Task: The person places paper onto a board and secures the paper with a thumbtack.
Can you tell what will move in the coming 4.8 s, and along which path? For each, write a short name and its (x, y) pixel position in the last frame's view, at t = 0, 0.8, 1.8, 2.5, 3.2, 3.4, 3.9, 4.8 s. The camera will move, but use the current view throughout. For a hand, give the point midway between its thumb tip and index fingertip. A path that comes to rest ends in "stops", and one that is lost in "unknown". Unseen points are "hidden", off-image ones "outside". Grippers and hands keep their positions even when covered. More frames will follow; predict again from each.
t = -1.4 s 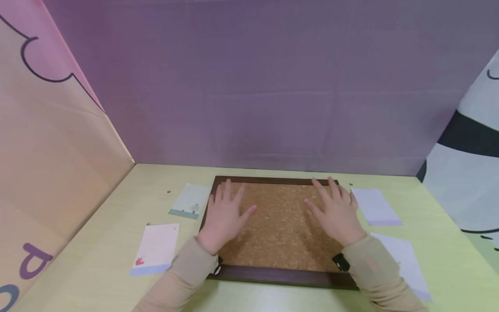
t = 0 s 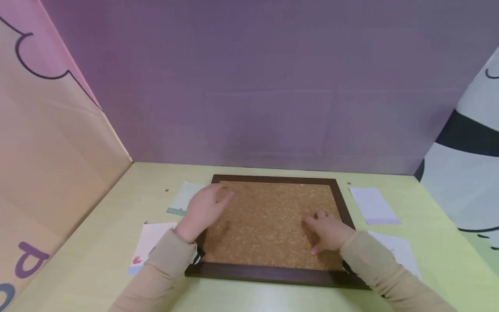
left hand: (233, 188) (217, 192) (198, 192) (191, 184) (190, 184) (189, 185) stops

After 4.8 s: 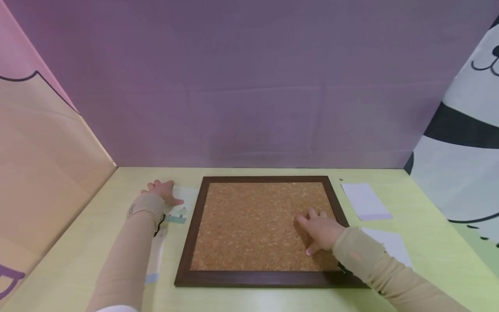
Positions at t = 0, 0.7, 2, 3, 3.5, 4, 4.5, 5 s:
pale green illustrated note paper: (183, 205) (183, 205) (183, 205) (179, 205) (178, 202) (174, 198) (176, 192) hidden
left hand: (180, 193) (180, 193) (178, 192) (172, 191) (170, 190) (167, 188) (168, 184) unknown

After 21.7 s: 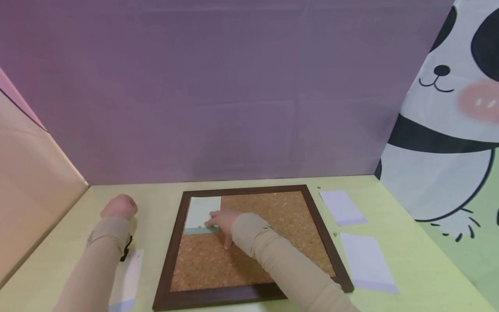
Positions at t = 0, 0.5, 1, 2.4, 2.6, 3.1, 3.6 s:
small metal thumbtack: hidden hidden (157, 206) (178, 198) (183, 196) (192, 196) (199, 199)
left hand: (135, 209) (147, 208) (158, 204) (180, 195) (186, 194) (195, 194) (201, 195)

